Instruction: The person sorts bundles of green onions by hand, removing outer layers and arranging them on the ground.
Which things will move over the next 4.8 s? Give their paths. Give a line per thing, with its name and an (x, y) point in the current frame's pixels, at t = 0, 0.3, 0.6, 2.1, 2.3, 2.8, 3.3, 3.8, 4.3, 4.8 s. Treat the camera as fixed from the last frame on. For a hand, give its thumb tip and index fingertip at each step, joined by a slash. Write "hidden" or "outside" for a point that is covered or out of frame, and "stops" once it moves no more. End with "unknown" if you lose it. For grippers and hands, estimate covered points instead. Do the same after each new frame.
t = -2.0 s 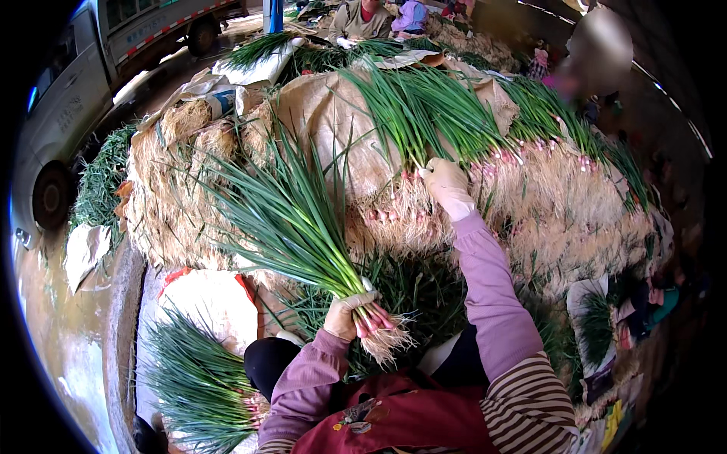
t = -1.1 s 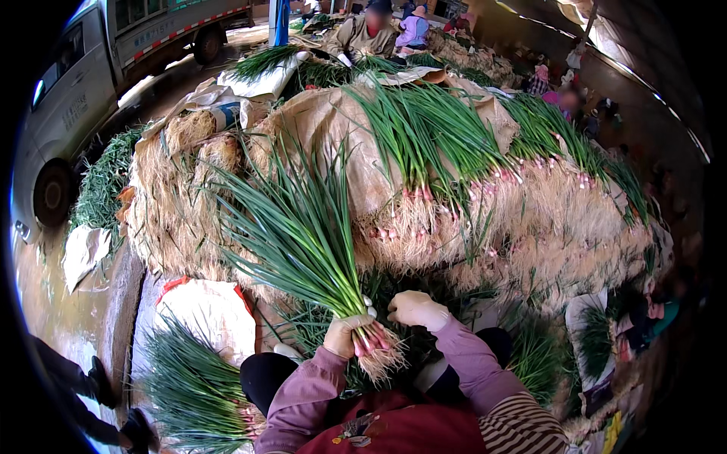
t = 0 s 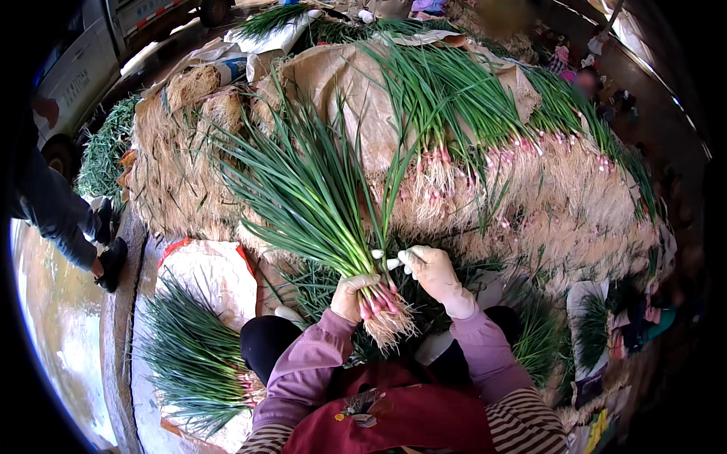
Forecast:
large bunch of green onions: (318, 218) (325, 215) (327, 218) (322, 216) (325, 218) (327, 218) (327, 218) (322, 216) (323, 216) (335, 217)
single green onion: hidden hidden hidden hidden hidden (448, 127) (391, 225) hidden hidden hidden
single green onion: hidden hidden hidden hidden hidden hidden hidden (421, 127) (406, 193) (387, 208)
left hand: (375, 278)/(390, 279) (373, 279)/(383, 291) (376, 282)/(385, 288) (369, 287)/(379, 280) (380, 286)/(386, 280) (375, 289)/(379, 270) (374, 282)/(389, 277) (372, 286)/(378, 271) (369, 283)/(382, 261) (370, 285)/(381, 299)
right hand: (394, 271)/(396, 274) (375, 258)/(387, 262) (381, 264)/(390, 267) (398, 255)/(398, 259) (378, 236)/(381, 237) (457, 166)/(458, 165) (399, 263)/(404, 264) (421, 227)/(425, 228) (410, 265)/(407, 262) (383, 262)/(389, 265)

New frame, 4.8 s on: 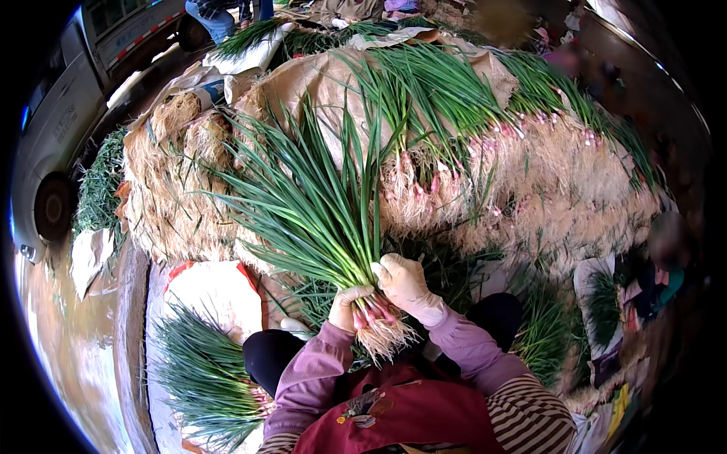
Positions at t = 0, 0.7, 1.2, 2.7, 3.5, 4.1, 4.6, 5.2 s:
large bunch of green onions: (324, 225) (312, 219) (312, 220) (316, 230) (322, 236) (303, 229) (321, 239) (293, 225)
left hand: (366, 288)/(378, 300) (357, 283)/(368, 260) (357, 281)/(376, 277) (361, 289)/(379, 293) (378, 287)/(390, 271) (363, 283)/(374, 271) (382, 301)/(386, 292) (350, 294)/(355, 276)
right hand: (376, 264)/(383, 266) (411, 183)/(414, 185) (374, 252)/(367, 215) (375, 265)/(378, 268) (469, 251)/(467, 250) (381, 266)/(373, 267) (388, 272)/(392, 272) (421, 144)/(426, 146)

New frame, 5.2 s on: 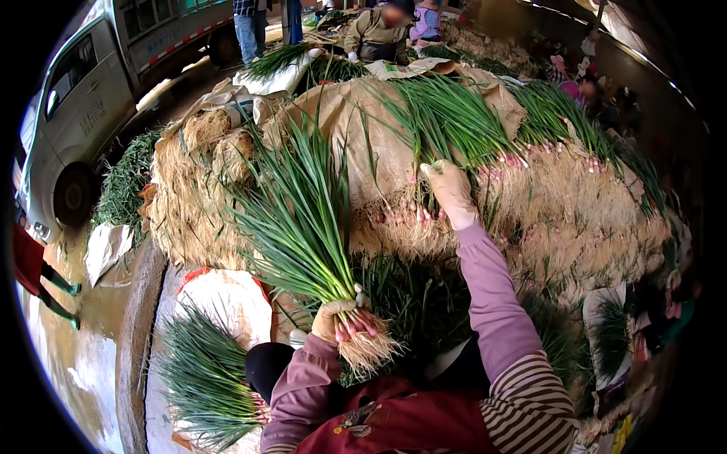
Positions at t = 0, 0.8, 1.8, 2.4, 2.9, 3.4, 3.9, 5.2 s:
large bunch of green onions: (311, 236) (340, 240) (336, 228) (347, 234) (341, 232) (351, 231) (353, 226) (351, 249)
left hand: (357, 304)/(364, 288) (371, 306)/(382, 289) (374, 301)/(384, 293) (383, 303)/(393, 292) (379, 300)/(395, 289) (383, 299)/(399, 303) (385, 298)/(404, 291) (378, 307)/(398, 290)
right hand: (435, 171)/(440, 172) (401, 273)/(403, 281) (460, 172)/(463, 171) (410, 268)/(414, 268) (439, 156)/(444, 157) (398, 270)/(403, 269) (464, 183)/(472, 183) (438, 267)/(432, 265)

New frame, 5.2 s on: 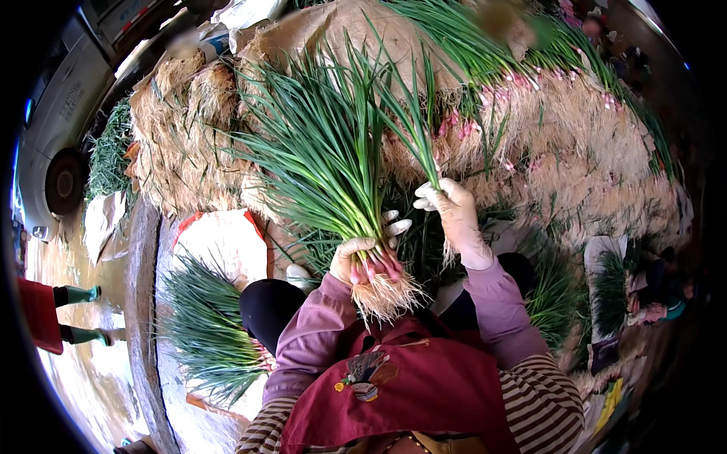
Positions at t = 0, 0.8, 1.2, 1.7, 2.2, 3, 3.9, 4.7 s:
large bunch of green onions: (335, 176) (283, 157) (286, 150) (275, 147) (302, 160) (324, 170) (320, 172) (318, 170)
loose clump of green onions: (460, 43) (460, 43) (460, 43) (441, 12) (404, 46) (402, 38) stops
left hand: (369, 240)/(391, 219) (333, 251)/(344, 238) (328, 226)/(344, 204) (326, 231)/(339, 204) (356, 221)/(367, 201) (369, 225)/(391, 229) (369, 232)/(387, 226) (364, 232)/(383, 214)
right hand: (435, 192)/(427, 190) (416, 193)/(418, 174) (502, 109)/(535, 77) (485, 56)/(471, 33) (481, 104)/(478, 87) (385, 202)/(391, 203) (378, 193)/(380, 192) (433, 133)/(437, 133)

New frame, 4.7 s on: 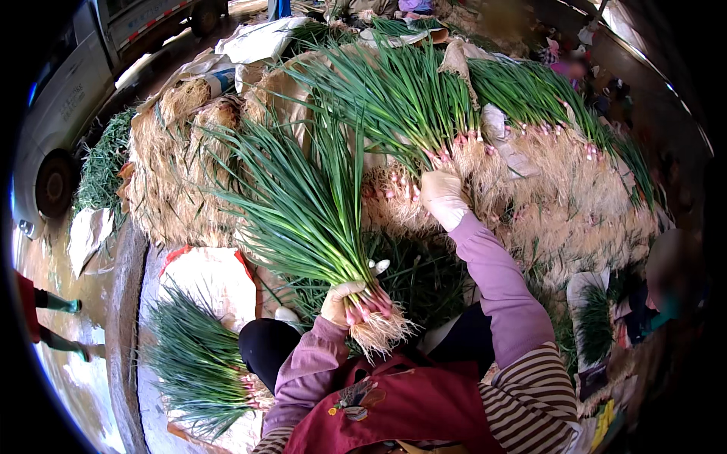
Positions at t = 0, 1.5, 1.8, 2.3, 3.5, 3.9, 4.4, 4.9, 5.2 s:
large bunch of green onions: (318, 221) (321, 233) (303, 228) (303, 219) (324, 220) (322, 224) (320, 228) (323, 226) (317, 228)
small handful of thin green onions: hidden (409, 197) (551, 315) hidden hidden hidden hidden hidden hidden
single green onion: hidden hidden hidden (397, 121) (372, 204) hidden hidden hidden hidden
single green onion: hidden hidden hidden hidden hidden (406, 127) (379, 218) (365, 218) hidden
left hand: (361, 282)/(377, 266) (361, 284)/(379, 271) (355, 289)/(368, 274) (361, 276)/(370, 261) (359, 278)/(381, 276) (360, 284)/(378, 268) (361, 281)/(380, 265) (359, 285)/(383, 286) (355, 289)/(375, 278)
right hand: (426, 188)/(428, 188) (428, 245)/(429, 236) (541, 323)/(547, 323) (429, 165)/(436, 154) (377, 246)/(378, 251) (421, 180)/(428, 179) (396, 264)/(401, 266) (379, 247)/(377, 256) (400, 266)/(409, 262)

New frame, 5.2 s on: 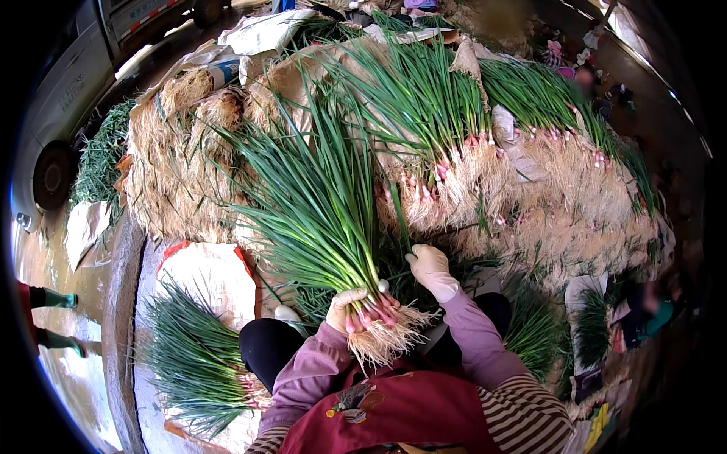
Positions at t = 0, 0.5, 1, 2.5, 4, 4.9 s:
single green onion: hidden (415, 152) (390, 216) hidden hidden hidden
right hand: (405, 267)/(414, 263) (428, 204)/(432, 206) (384, 265)/(383, 270) (432, 147)/(442, 148) (391, 248)/(396, 254) (386, 256)/(386, 255)

